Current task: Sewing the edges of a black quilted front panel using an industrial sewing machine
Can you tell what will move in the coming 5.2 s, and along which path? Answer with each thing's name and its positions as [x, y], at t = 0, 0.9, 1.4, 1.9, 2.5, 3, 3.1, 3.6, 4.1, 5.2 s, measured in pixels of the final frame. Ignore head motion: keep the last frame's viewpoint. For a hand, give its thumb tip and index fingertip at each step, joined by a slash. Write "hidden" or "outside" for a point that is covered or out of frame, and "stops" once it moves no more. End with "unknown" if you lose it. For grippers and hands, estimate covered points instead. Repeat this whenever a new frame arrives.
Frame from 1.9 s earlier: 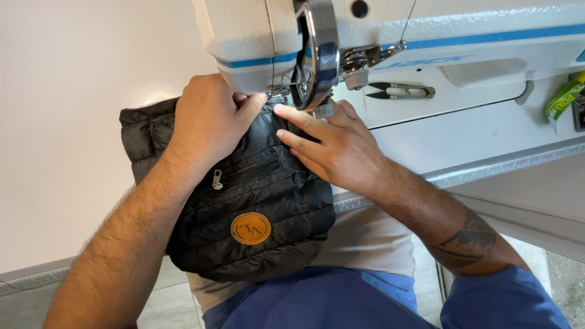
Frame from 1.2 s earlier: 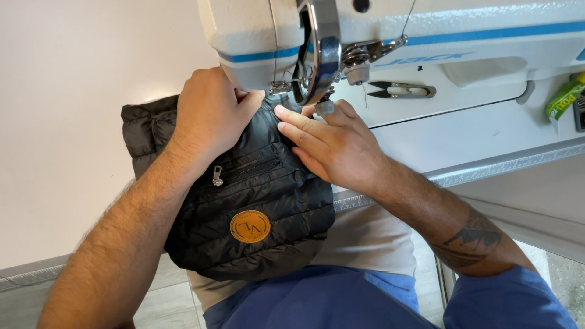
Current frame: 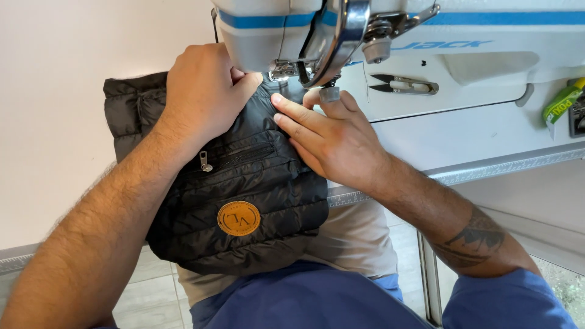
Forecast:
left hand: [245, 76]/[225, 94] [243, 78]/[231, 84] [294, 181]/[277, 136] [297, 179]/[279, 132] [293, 185]/[277, 131] [278, 169]/[285, 143] [278, 171]/[296, 150] [280, 153]/[281, 166] [278, 154]/[283, 166] [290, 159]/[288, 158]
right hand: [291, 132]/[277, 114] [296, 135]/[285, 122] [302, 138]/[296, 124] [301, 137]/[294, 126] [301, 133]/[292, 121] [302, 132]/[298, 124] [302, 131]/[299, 126] [301, 132]/[299, 131] [304, 130]/[295, 129] [304, 146]/[296, 136]

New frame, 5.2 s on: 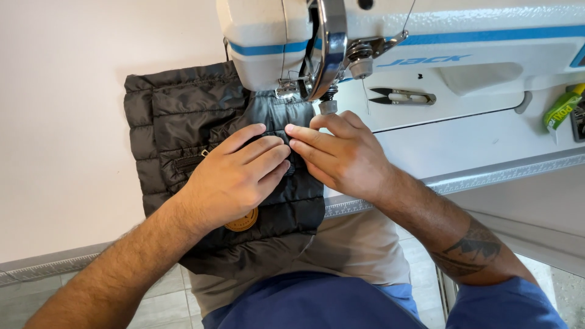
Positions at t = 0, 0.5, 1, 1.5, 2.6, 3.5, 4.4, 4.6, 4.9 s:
black quilted panel with zipper and tan patch: [230, 165] [228, 164] [218, 146] [216, 135] [220, 124] [219, 125] [212, 111] [213, 107] [212, 105]
left hand: [287, 162]/[286, 161] [282, 160]/[283, 160] [278, 141]/[274, 146] [274, 129]/[274, 132] [279, 105]/[274, 119] [282, 124]/[274, 126] [272, 114]/[267, 110] [270, 111]/[263, 105] [270, 109]/[260, 103]
right hand: [300, 149]/[293, 141] [298, 147]/[288, 138] [295, 133]/[285, 122] [298, 134]/[291, 125] [304, 140]/[293, 133] [301, 143]/[289, 135] [301, 132]/[285, 121] [303, 130]/[290, 121] [303, 131]/[290, 116]

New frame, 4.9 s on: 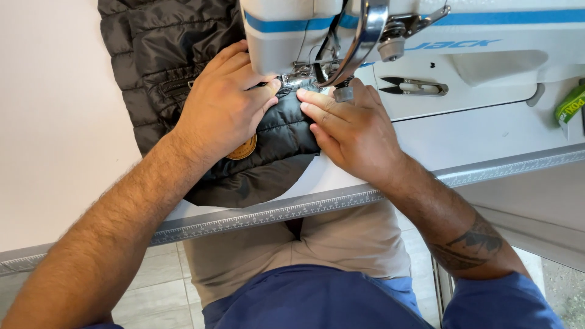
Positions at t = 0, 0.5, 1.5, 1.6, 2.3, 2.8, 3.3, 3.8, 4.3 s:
black quilted panel with zipper and tan patch: [218, 91] [216, 90] [213, 84] [210, 84] [268, 148] [278, 151] [274, 142] [273, 140] [269, 140]
left hand: [278, 97]/[269, 90] [276, 91]/[268, 85] [261, 90]/[265, 80] [213, 54]/[219, 31] [233, 238]/[179, 194] [282, 102]/[267, 86] [273, 76]/[262, 78] [261, 80]/[258, 75] [270, 72]/[257, 83]
right hand: [313, 121]/[300, 104] [311, 120]/[302, 98] [319, 114]/[309, 97] [324, 110]/[329, 114] [401, 79]/[390, 75] [311, 125]/[301, 109] [305, 133]/[287, 112] [304, 131]/[288, 113] [304, 124]/[294, 120]

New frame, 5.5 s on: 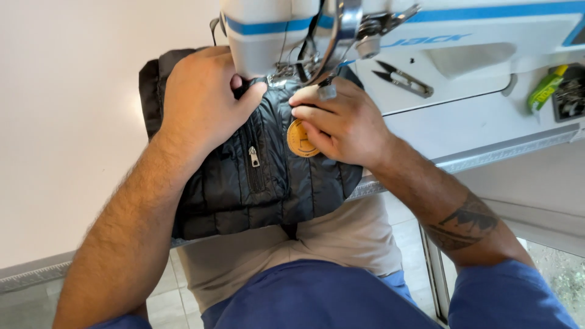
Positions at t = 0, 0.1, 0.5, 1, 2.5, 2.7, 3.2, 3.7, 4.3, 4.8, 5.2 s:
black quilted panel with zipper and tan patch: [257, 143] [257, 147] [237, 137] [202, 80] [207, 52] [206, 52] [205, 55] [203, 50] [204, 52] [202, 53] [199, 56]
left hand: [254, 85]/[237, 93] [253, 98]/[236, 77] [228, 176]/[201, 100] [256, 109]/[254, 107] [240, 55]/[240, 82] [237, 58]/[238, 88] [240, 70]/[241, 99] [255, 75]/[246, 98] [259, 80]/[247, 100] [256, 82]/[245, 99] [249, 83]/[245, 96]
right hand: [302, 118]/[293, 115] [303, 122]/[292, 119] [283, 170]/[282, 147] [295, 126]/[291, 107] [291, 126]/[285, 113] [292, 125]/[286, 113] [293, 126]/[288, 113] [326, 108]/[347, 67] [318, 104]/[337, 58] [317, 104]/[339, 53] [335, 91]/[333, 76]

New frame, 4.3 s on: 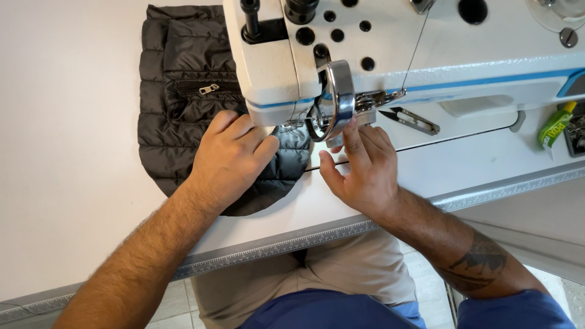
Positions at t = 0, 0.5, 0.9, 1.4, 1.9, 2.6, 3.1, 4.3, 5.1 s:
black quilted panel with zipper and tan patch: [227, 107] [225, 108] [222, 111] [224, 125] [283, 194] [278, 183] [274, 186] stops
left hand: [273, 129]/[263, 147] [271, 130]/[261, 145] [265, 132]/[261, 143] [199, 204]/[188, 192] [365, 287]/[354, 267] [267, 120]/[257, 127] [260, 123]/[252, 133] [270, 134]/[253, 140] [267, 125]/[252, 138]
right hand: [328, 148]/[344, 111] [326, 148]/[346, 108] [343, 139]/[341, 127] [367, 118]/[378, 116] [362, 140]/[357, 139] [304, 175]/[295, 163] [301, 177]/[286, 165] [300, 176]/[295, 169] [306, 178]/[295, 159]

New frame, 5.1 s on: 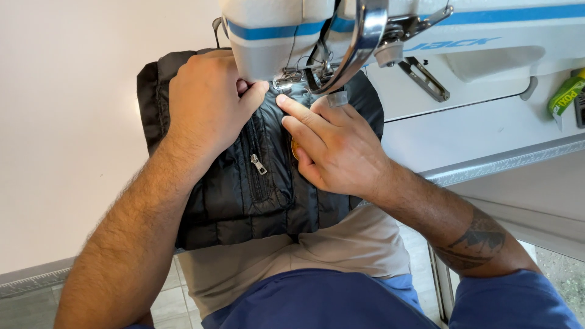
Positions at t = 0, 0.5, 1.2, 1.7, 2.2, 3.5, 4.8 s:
black quilted panel with zipper and tan patch: [261, 151] [262, 149] [258, 140] [262, 135] [260, 133] [254, 112] [251, 88]
left hand: [254, 81]/[237, 97] [250, 83]/[236, 96] [247, 75]/[235, 85] [275, 119]/[273, 116] [263, 123]/[266, 120] [254, 103]/[260, 97] [273, 128]/[261, 99]
right hand: [301, 143]/[287, 120] [299, 144]/[282, 111] [294, 137]/[282, 116] [301, 132]/[292, 125] [295, 138]/[288, 129] [305, 123]/[290, 111] [298, 133]/[284, 107]

